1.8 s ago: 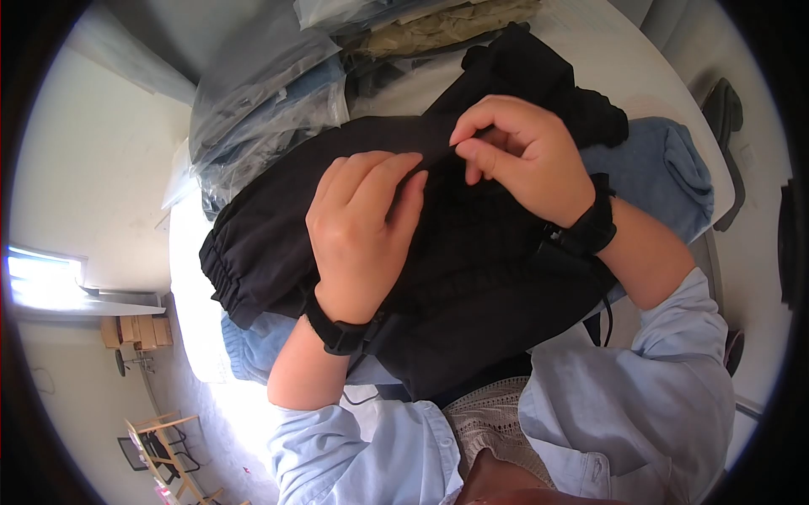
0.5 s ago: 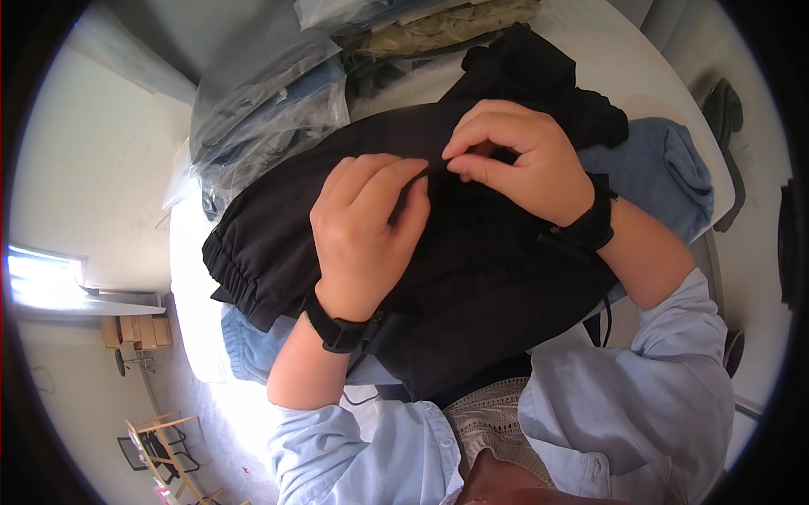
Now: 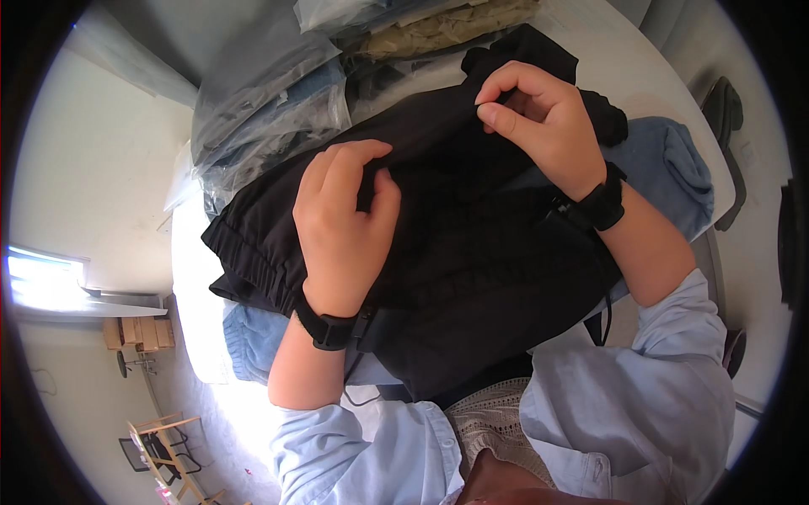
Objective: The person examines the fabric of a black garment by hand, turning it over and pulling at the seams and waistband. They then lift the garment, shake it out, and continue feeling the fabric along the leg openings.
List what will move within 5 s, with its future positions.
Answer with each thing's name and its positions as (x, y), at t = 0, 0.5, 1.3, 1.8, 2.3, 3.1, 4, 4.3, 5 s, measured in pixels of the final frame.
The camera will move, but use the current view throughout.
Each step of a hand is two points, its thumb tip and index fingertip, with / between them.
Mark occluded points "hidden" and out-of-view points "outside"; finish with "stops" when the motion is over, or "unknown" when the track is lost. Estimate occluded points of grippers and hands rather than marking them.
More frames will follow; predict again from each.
black elastic-waist pants: (430, 164) (430, 169) (441, 179) (439, 175) (436, 175) (437, 172) (438, 177) (440, 182) (434, 173)
left hand: (377, 168)/(380, 150) (373, 178)/(377, 154) (428, 186)/(424, 168) (417, 186)/(417, 167) (415, 182)/(414, 163) (403, 181)/(406, 161) (417, 189)/(414, 162) (421, 186)/(421, 168) (403, 187)/(404, 166)
right hand: (483, 111)/(485, 103) (467, 148)/(466, 136) (458, 177)/(456, 165) (471, 149)/(473, 139) (463, 162)/(465, 146) (464, 165)/(458, 144) (461, 171)/(458, 148) (462, 175)/(459, 153) (480, 143)/(476, 127)

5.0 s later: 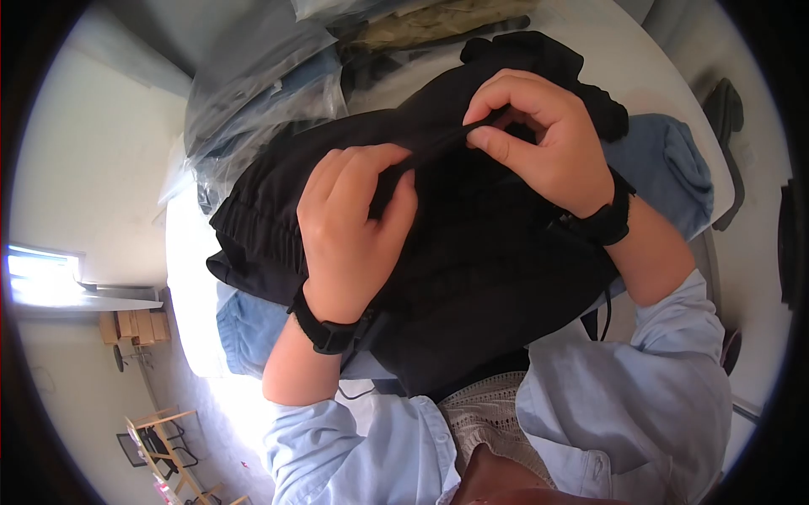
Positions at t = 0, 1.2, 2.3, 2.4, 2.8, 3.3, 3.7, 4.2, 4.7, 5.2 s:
black elastic-waist pants: (432, 164) (434, 169) (441, 172) (441, 174) (444, 176) (439, 180) (437, 171) (436, 166) (409, 159) (415, 163)
left hand: (399, 178)/(401, 157) (407, 185)/(415, 156) (431, 190)/(429, 164) (429, 188)/(425, 165) (424, 186)/(426, 170) (422, 183)/(422, 169) (410, 180)/(414, 165) (392, 189)/(409, 156) (293, 221)/(316, 156) (380, 167)/(371, 135)
right hand: (480, 134)/(476, 117) (466, 149)/(463, 132) (468, 169)/(466, 152) (470, 175)/(466, 154) unknown

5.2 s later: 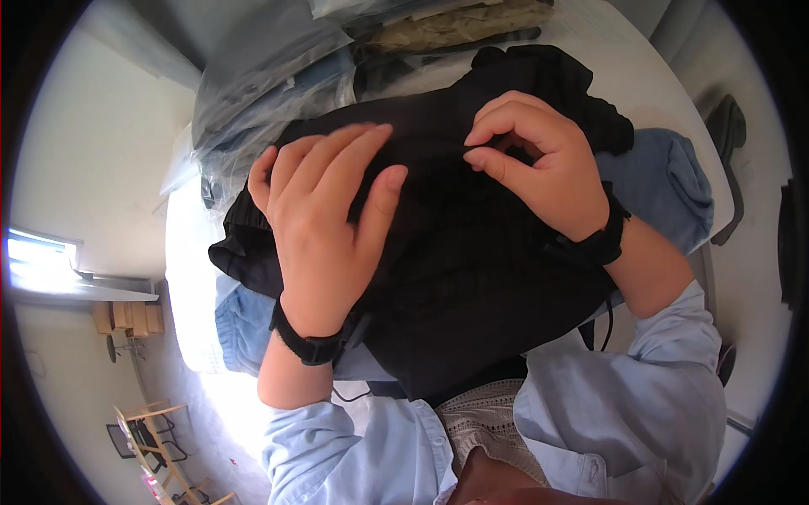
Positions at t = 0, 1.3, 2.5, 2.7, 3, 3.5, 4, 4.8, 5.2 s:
left hand: (393, 169)/(386, 137) (417, 198)/(416, 188) (418, 201)/(421, 188) (418, 197)/(419, 190) (412, 191)/(407, 187) (417, 200)/(417, 191) (415, 203)/(414, 189) (416, 205)/(404, 188) (430, 219)/(420, 196)
right hand: (478, 156)/(478, 141) (470, 194)/(468, 172) (461, 200)/(450, 172) (466, 178)/(463, 162) (467, 172)/(465, 157) (467, 192)/(455, 179) (472, 177)/(465, 162) (463, 191)/(460, 173) (466, 188)/(459, 175)

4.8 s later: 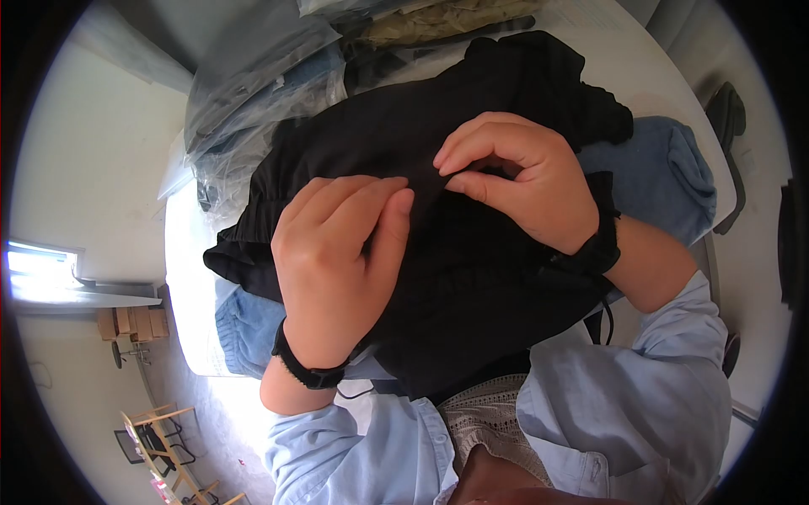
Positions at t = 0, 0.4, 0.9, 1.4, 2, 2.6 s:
black elastic-waist pants: (421, 170) (420, 169) (410, 167) (418, 170) (414, 170) (395, 179)
left hand: (408, 202)/(395, 185) (424, 216)/(412, 193) (408, 208)/(409, 195) (410, 215)/(400, 200) (398, 203)/(381, 199) (126, 209)/(145, 207)
right hand: (457, 185)/(453, 167) (460, 183)/(452, 170) (452, 209)/(444, 195) (458, 191)/(454, 178) (454, 201)/(441, 186) (536, 48)/(538, 32)

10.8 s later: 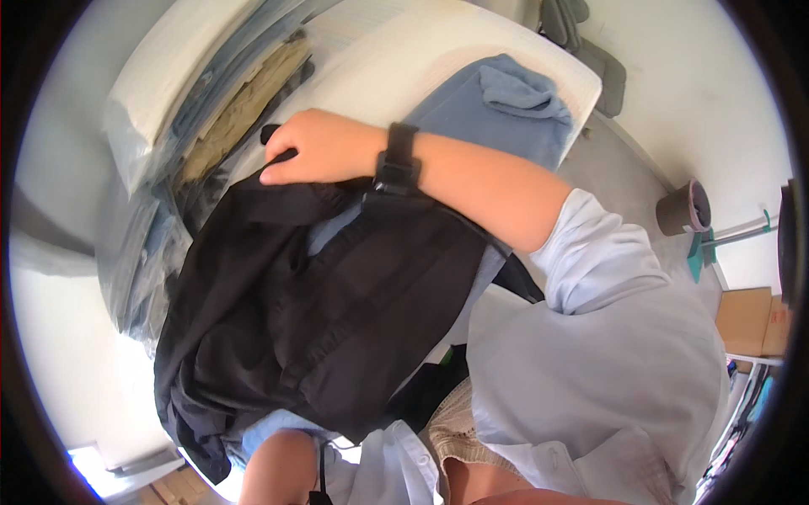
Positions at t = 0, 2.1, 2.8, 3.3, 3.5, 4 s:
black elastic-waist pants: hidden (239, 291) (230, 282) (203, 337) (254, 279) (256, 280)

